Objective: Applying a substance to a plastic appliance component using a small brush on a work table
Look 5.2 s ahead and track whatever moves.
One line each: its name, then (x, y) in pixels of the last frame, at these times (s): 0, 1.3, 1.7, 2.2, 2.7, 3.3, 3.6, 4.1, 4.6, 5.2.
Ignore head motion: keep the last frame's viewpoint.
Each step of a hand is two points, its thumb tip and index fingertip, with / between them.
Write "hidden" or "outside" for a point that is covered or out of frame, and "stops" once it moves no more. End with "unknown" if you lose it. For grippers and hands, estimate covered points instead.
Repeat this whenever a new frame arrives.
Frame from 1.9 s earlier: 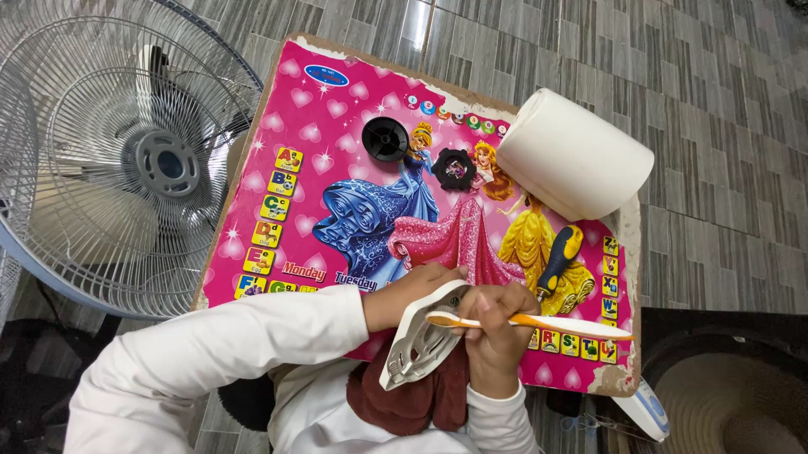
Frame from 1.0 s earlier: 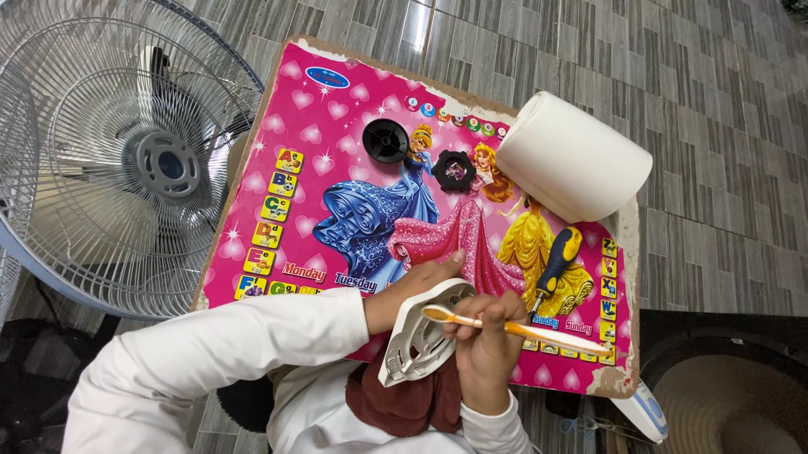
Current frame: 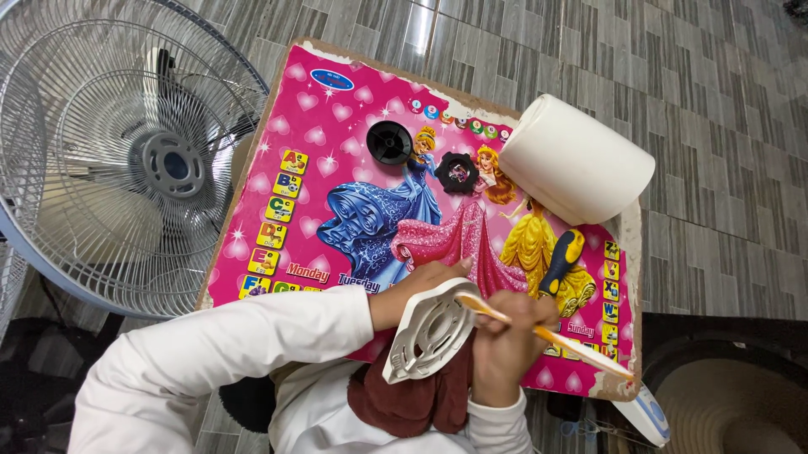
white round slotted plastic fan motor cover: (432, 330) (428, 337) (445, 285) (461, 282) (460, 289) (457, 292) (458, 288) (458, 279) (460, 281) (451, 243)
orange and white toothbrush: (543, 333) (514, 330) (557, 317) (555, 278) (513, 244) (523, 266) (525, 279) (523, 305) (517, 285) (486, 298)
left hand: (470, 263)/(454, 304) (480, 279)/(452, 296) (449, 249)/(475, 251) (439, 225)/(486, 248) (431, 223)/(485, 239) (433, 235)/(486, 246) (431, 232)/(490, 244) (427, 222)/(478, 231) (445, 217)/(482, 242) (408, 200)/(453, 208)
right hand: (518, 300)/(522, 325) (456, 307)/(467, 338) (549, 299)/(547, 312) (491, 318)/(501, 294) (473, 290)/(473, 264) (479, 295)/(487, 293) (477, 308)/(485, 303) (479, 294)/(505, 306) (481, 271)/(499, 283) (457, 276)/(474, 283)

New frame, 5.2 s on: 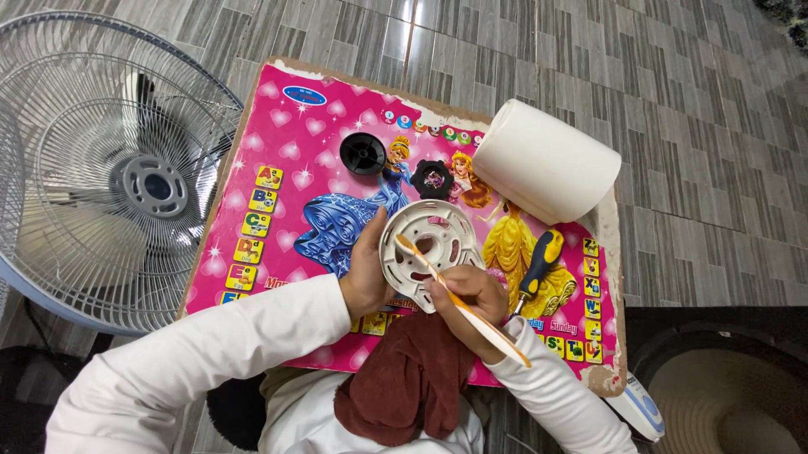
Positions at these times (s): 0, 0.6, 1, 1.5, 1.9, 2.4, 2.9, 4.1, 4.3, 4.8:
white round slotted plastic fan motor cover: (428, 251) (430, 253) (435, 269) (422, 225) (413, 218) (413, 221) (417, 226) (439, 307) stops
orange and white toothbrush: (461, 304) (470, 310) (487, 309) (481, 296) (492, 289) (507, 280) (517, 276) (526, 266) (504, 271) (530, 265)
left hand: (382, 211)/(429, 217) (390, 219)/(433, 220) (409, 232)/(440, 237) (375, 194)/(423, 194) (371, 188)/(411, 182) (370, 188)/(408, 182) (376, 188)/(418, 188) (439, 256)/(473, 258) (420, 230)/(470, 255) (418, 231)/(473, 268)
right hand: (431, 283)/(449, 289) (439, 283)/(455, 309) (448, 290)/(473, 314) (451, 288)/(462, 292) (456, 269)/(474, 283) (478, 272)/(491, 274) (485, 261)/(497, 267) (507, 247)/(512, 266) (467, 260)/(490, 270) (492, 243)/(512, 262)

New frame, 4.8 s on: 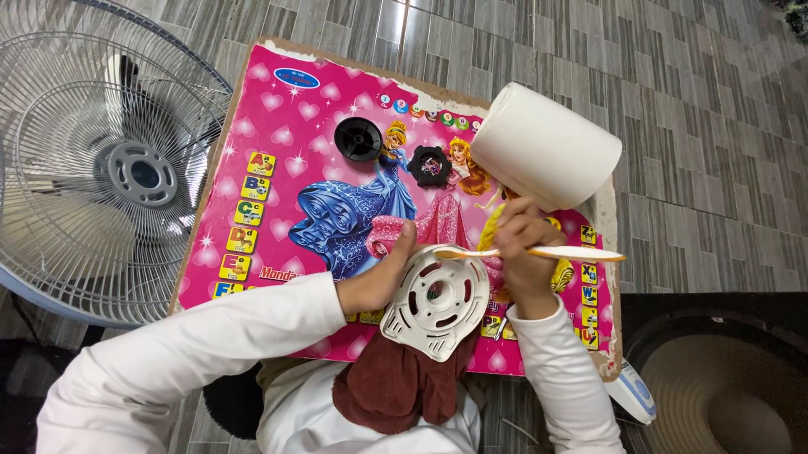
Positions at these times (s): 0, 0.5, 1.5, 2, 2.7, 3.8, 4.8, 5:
white round slotted plastic fan motor cover: (437, 300) (435, 303) (446, 292) (457, 268) (458, 273) (443, 312) (441, 246) (439, 253)
orange and white toothbrush: (530, 252) (514, 274) (523, 259) (526, 261) (544, 255) (523, 270) (543, 245) (515, 258)
left hand: (419, 218)/(473, 256) (424, 217)/(469, 257) (430, 220)/(468, 241) (431, 233)/(460, 211) (430, 238)/(458, 214) (426, 231)/(476, 273) (399, 201)/(437, 201) (407, 209)/(446, 217)
right hand: (493, 230)/(512, 250) (473, 253)/(498, 278) (492, 233)/(507, 260) (495, 233)/(510, 263) (529, 225)/(532, 253) (486, 249)/(498, 266) (531, 217)/(524, 234) (476, 255)/(486, 256)

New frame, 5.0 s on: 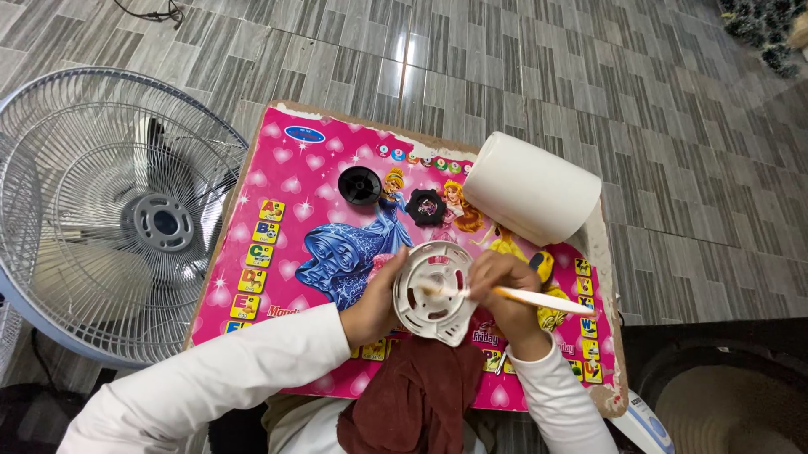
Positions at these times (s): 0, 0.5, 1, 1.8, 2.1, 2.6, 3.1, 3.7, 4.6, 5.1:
white round slotted plastic fan motor cover: (436, 291) (442, 343) (434, 331) (437, 328) (437, 343) (434, 342) (434, 344) (431, 346) (444, 339) (444, 356)
orange and white toothbrush: (506, 294) (498, 307) (517, 292) (502, 316) (494, 319) (498, 316) (508, 309) (501, 311) stops
left hand: (404, 250)/(441, 256) (412, 273)/(463, 296) (409, 254)/(459, 285) (401, 259)/(458, 271) (414, 270)/(469, 299) (413, 258)/(468, 302) (415, 257)/(469, 306) (419, 257)/(470, 309) (431, 272)/(470, 295) (424, 282)/(478, 317)
right hand: (469, 292)/(479, 293) (460, 312)/(476, 313) (484, 278)/(509, 295) (466, 299)/(485, 313) (453, 322)/(467, 321) (459, 313)/(473, 316) (469, 306)/(486, 306) (471, 310)/(472, 311) (468, 311)/(480, 302) (465, 320)/(487, 310)

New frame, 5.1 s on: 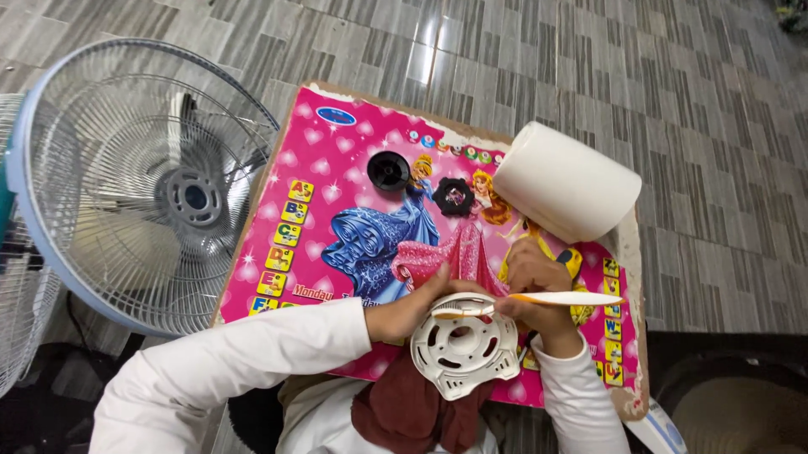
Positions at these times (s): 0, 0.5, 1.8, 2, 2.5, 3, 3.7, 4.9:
white round slotted plastic fan motor cover: (463, 343) (456, 346) (458, 333) (470, 299) (463, 280) (475, 275) (474, 282) (462, 303)
orange and white toothbrush: (526, 299) (524, 307) (558, 298) (579, 274) (542, 280) (557, 287) (552, 284) (533, 277)
left hand: (449, 268)/(500, 307) (444, 263)/(493, 314) (437, 246)/(499, 295) (439, 244)/(482, 255) (444, 234)/(474, 234) outside (476, 261)/(495, 234) (448, 250)/(477, 270)
right hand: (488, 309)/(511, 301) (481, 308)/(506, 305) (528, 284)/(545, 293) (579, 247)/(561, 258) (508, 261)/(510, 258) (532, 254)/(528, 258) (519, 258)/(518, 263) (495, 253)/(511, 280)

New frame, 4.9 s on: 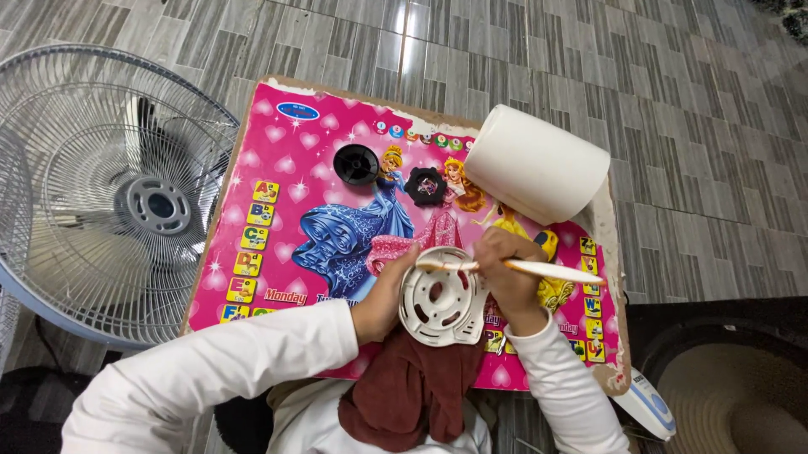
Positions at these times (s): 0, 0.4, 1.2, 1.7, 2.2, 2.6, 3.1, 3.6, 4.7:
white round slotted plastic fan motor cover: (442, 296) (453, 300) (445, 313) (448, 321) (458, 322) (453, 328) (459, 331) (457, 315) (454, 329)
orange and white toothbrush: (510, 265) (526, 248) (516, 255) (491, 263) (518, 255) (499, 263) (526, 272) (520, 310) (481, 365)
left hand: (424, 244)/(455, 261) (427, 248)/(459, 258) (407, 239)/(466, 268) (425, 254)/(472, 271) (456, 278)/(466, 288) (459, 287)/(460, 300) (462, 308)/(474, 302) (416, 258)/(471, 272) (395, 248)/(466, 282)
right hand: (471, 243)/(489, 269) (499, 223)/(512, 245) (479, 241)/(490, 261) (448, 262)/(443, 240) (497, 238)/(485, 238) (454, 272)/(440, 265) (532, 258)/(530, 250) (541, 314)/(545, 307) (500, 383)/(488, 392)

